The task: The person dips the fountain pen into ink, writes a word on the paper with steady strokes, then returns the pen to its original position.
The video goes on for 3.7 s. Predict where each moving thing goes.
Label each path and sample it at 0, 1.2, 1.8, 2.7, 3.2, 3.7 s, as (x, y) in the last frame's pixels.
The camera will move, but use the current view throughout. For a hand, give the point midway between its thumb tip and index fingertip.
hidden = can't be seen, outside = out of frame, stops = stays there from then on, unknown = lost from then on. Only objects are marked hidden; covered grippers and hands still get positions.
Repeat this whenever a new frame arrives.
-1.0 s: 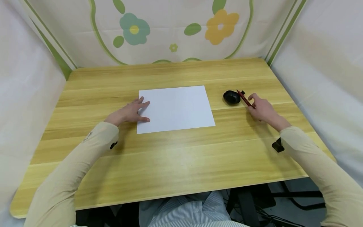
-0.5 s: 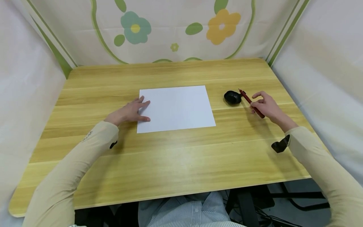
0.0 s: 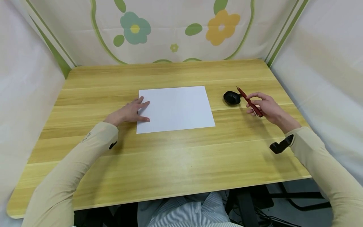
dark red fountain pen: (250, 102) (250, 90) (248, 86) (246, 84) (248, 84) (249, 82)
right hand: (250, 98) (246, 90) (244, 85) (237, 90) stops

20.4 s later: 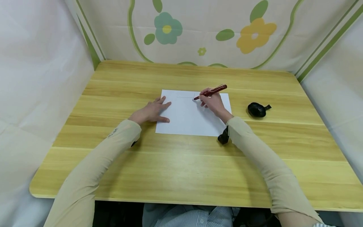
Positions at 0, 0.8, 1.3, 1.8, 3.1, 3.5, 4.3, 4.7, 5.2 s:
dark red fountain pen: (210, 93) (209, 95) (209, 96) (208, 97) (206, 100) (206, 101) (205, 102) (204, 104) (203, 105)
right hand: (200, 95) (198, 97) (198, 98) (197, 100) (195, 103) (195, 104) (193, 106) (192, 107) (191, 109)

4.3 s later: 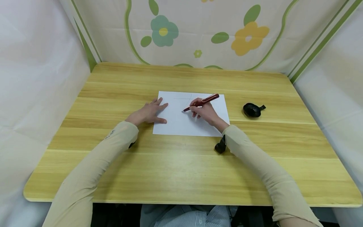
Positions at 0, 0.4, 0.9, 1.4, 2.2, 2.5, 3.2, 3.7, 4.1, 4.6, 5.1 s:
dark red fountain pen: (201, 103) (200, 104) (199, 105) (198, 106) (197, 109) (195, 110) (193, 111) (192, 113) (191, 114) (189, 115) (188, 117)
right hand: (190, 107) (189, 108) (188, 109) (186, 111) (185, 113) (184, 114) (182, 116) (180, 119) (179, 120) (178, 122) (176, 123)

